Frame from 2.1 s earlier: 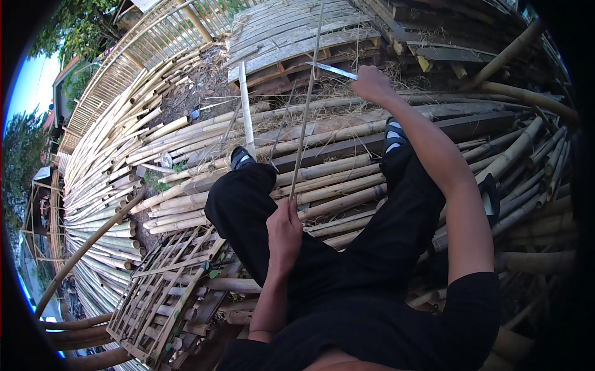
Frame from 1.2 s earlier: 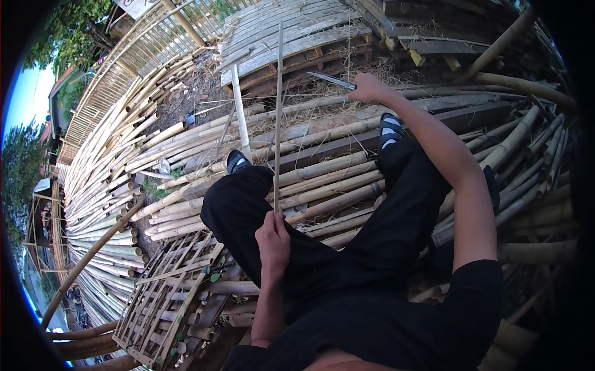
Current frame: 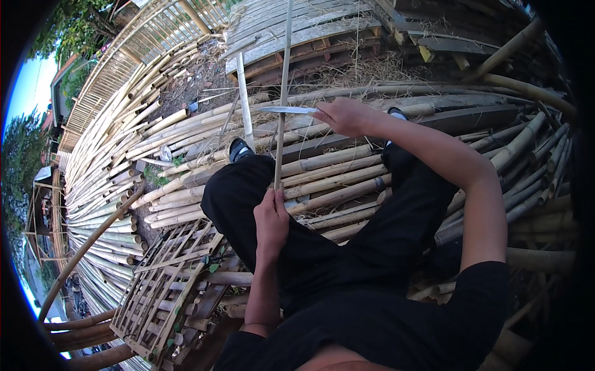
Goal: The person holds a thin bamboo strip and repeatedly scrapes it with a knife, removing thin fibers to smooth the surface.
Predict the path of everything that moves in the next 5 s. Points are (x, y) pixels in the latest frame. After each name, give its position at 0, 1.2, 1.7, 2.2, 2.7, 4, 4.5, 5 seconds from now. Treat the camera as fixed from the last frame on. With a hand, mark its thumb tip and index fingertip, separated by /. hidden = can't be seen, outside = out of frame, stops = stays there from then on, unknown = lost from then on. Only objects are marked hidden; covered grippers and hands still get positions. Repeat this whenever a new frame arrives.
thin bamboo strip: (282, 121) (281, 158) (281, 168) (296, 164) (321, 174) (294, 81) (287, 131) (287, 125)
knife with black handle: (299, 110) (287, 140) (310, 92) (358, 49) (346, 68) (294, 146) (328, 78) (297, 139)
left hand: (279, 191)/(281, 201) (280, 176)/(290, 180) (279, 196)/(286, 201) (289, 225)/(297, 230) (310, 214)/(319, 217) (287, 156)/(287, 159) (283, 181)/(286, 188) (287, 176)/(289, 182)
right hand: (316, 115)/(327, 115) (308, 136)/(320, 133) (329, 97)/(340, 101) (364, 59)/(372, 73) (333, 71)/(343, 84) (308, 145)/(320, 136) (336, 84)/(352, 90) (314, 146)/(324, 138)

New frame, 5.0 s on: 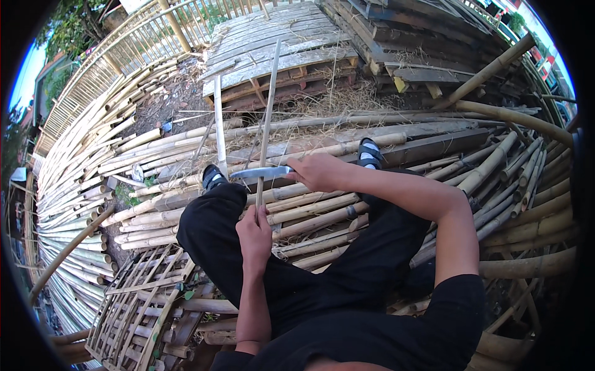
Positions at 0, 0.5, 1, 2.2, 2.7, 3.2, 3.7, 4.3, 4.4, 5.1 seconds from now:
thin bamboo strip: (263, 158) (272, 172) (260, 170) (276, 171) (275, 173) (264, 176) (267, 171) (261, 173) (263, 172) (268, 169)
knife with black handle: (272, 172) (374, 80) (327, 88) (261, 127) (261, 129) (273, 162) (279, 178) (334, 84) (319, 103) (276, 173)
left hand: (262, 208)/(264, 214) (265, 223)/(267, 229) (260, 203)/(268, 211) (282, 189)/(286, 190) (281, 190)/(285, 190) (269, 188)/(269, 184) (269, 190)/(270, 193) (265, 195)/(265, 196) stops
right hand: (289, 179)/(298, 171) (376, 88)/(382, 96) (317, 87)/(318, 104) (274, 139)/(277, 132) (273, 141)/(280, 134) (287, 166)/(297, 163) (294, 176)/(305, 172) (340, 96)/(350, 106) (328, 112)/(337, 118) (291, 171)/(301, 165)

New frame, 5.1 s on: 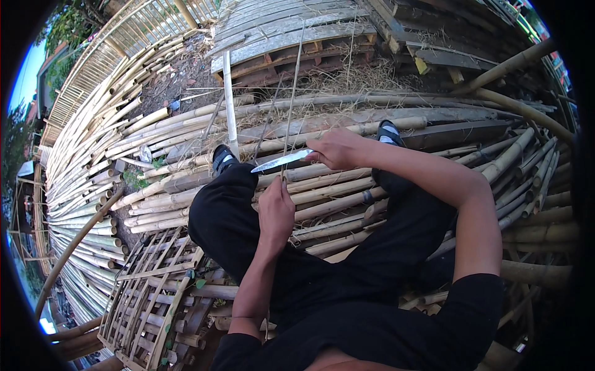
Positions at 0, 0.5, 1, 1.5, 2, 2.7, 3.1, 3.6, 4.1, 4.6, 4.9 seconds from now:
thin bamboo strip: (284, 153) (298, 155) (295, 151) (303, 155) (299, 151) (305, 160) (303, 174) (280, 170) (276, 168) (274, 164) (271, 174)
knife with black handle: (293, 158) (330, 81) (310, 117) (332, 88) (299, 162) (339, 101) (379, 72) (370, 93) (294, 112) (282, 146) (325, 84)
left hand: (282, 182)/(283, 183) (292, 189)/(291, 194) (290, 191)/(289, 196) (296, 192)/(294, 197) (292, 197)/(289, 203) (296, 201)/(293, 206) (273, 237)/(270, 242) (266, 219)/(271, 226) (273, 203)/(280, 210) (274, 187)/(275, 195) (270, 204)/(274, 213)
right hand: (309, 156)/(319, 149) (341, 89)/(351, 95) (322, 128)/(333, 129) (338, 100)/(346, 110) (322, 159)/(330, 153) (351, 106)/(360, 112) (383, 85)/(389, 90) (375, 99)/(385, 105) (314, 118)/(324, 121) (306, 140)/(316, 137) (337, 93)/(342, 103)

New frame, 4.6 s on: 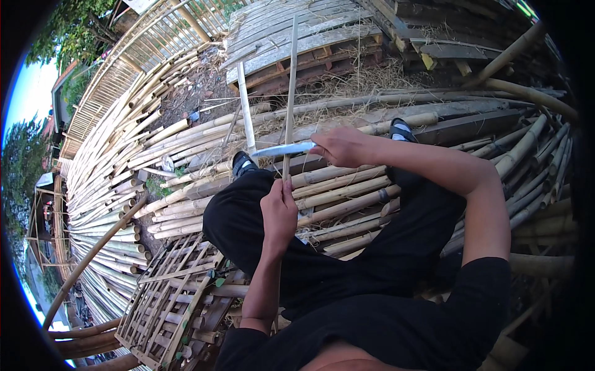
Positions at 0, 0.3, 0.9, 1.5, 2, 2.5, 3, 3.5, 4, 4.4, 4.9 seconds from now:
thin bamboo strip: (286, 165) (284, 175) (282, 162) (282, 169) (291, 173) (289, 177) (286, 166) (282, 172) (291, 168) (287, 169) (293, 171)
knife with black handle: (294, 148) (330, 88) (295, 167) (292, 157) (316, 98) (353, 59) (296, 153) (320, 103) (301, 144) (311, 115) (299, 150)
left hand: (287, 186)/(289, 194) (284, 203)/(288, 211) (281, 181)/(287, 181) (283, 190)/(290, 191) (290, 200)/(296, 201) (286, 216)/(292, 217) (288, 186)/(286, 179) (283, 205)/(279, 194) (290, 198)/(286, 188) (289, 204)/(284, 194) (292, 207)/(288, 196)
right hand: (316, 141)/(326, 138) (341, 95)/(348, 104) (313, 159)/(325, 152) (313, 154)/(325, 153) (328, 109)/(340, 112) (352, 71)/(361, 80) (313, 154)/(325, 152) (333, 111)/(345, 119) (315, 147)/(327, 147) (321, 130)/(333, 134) (314, 154)/(328, 154)

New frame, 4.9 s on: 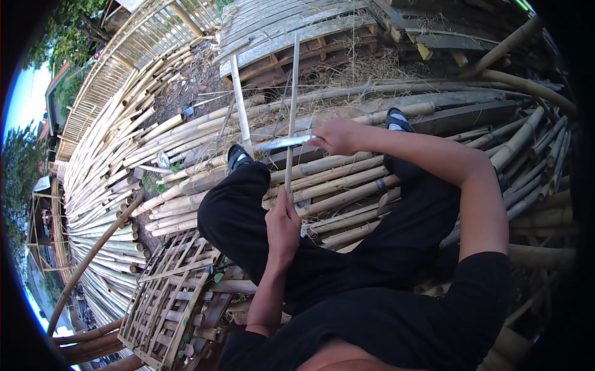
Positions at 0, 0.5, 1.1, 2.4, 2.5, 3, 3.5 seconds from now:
knife with black handle: (295, 141) (306, 122) (304, 124) (322, 89) (307, 119) (297, 127) (301, 135)
left hand: (289, 199)/(285, 188) (291, 205)/(287, 192) (291, 206)/(287, 194) (289, 216)/(285, 202) (288, 214)/(283, 201) (286, 213)/(281, 200) (288, 218)/(283, 205)
right hand: (310, 144)/(324, 144) (321, 119)/(335, 124) (318, 125)/(333, 130) (334, 94)/(350, 104) (324, 116)/(340, 120) (312, 124)/(330, 126) (320, 124)/(336, 127)

